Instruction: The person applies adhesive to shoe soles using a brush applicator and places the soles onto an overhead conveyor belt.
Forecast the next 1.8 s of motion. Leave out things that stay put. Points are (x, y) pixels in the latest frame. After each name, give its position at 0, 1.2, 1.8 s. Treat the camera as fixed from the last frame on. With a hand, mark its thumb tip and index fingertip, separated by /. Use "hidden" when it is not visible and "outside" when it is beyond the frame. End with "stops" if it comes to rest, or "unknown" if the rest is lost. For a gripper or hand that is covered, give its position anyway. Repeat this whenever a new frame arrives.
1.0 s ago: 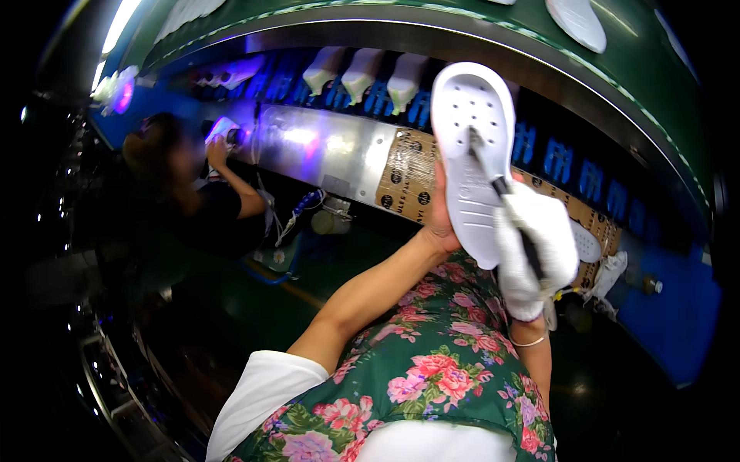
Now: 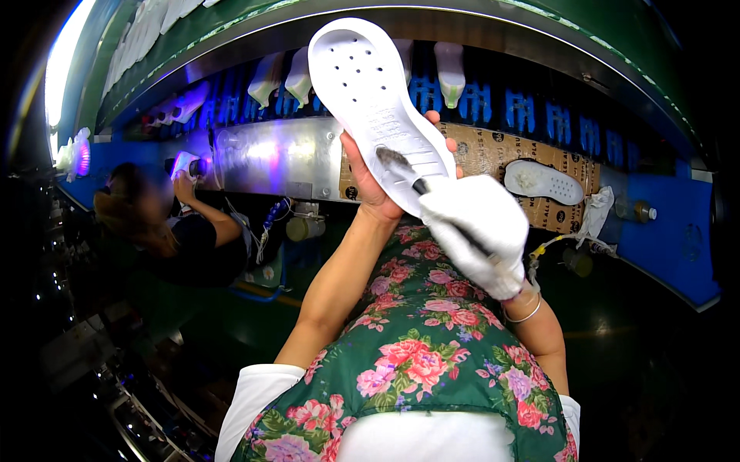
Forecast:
white perforated shoe sole: (379, 115) (450, 123) (457, 135)
black-handled adhesive brush: (430, 196) (412, 241) (439, 238)
left hand: (329, 137)/(408, 97) (357, 108)/(459, 120) (349, 122)/(457, 128)
right hand: (429, 225)/(423, 208) (422, 264)/(410, 252) (423, 252)/(421, 237)

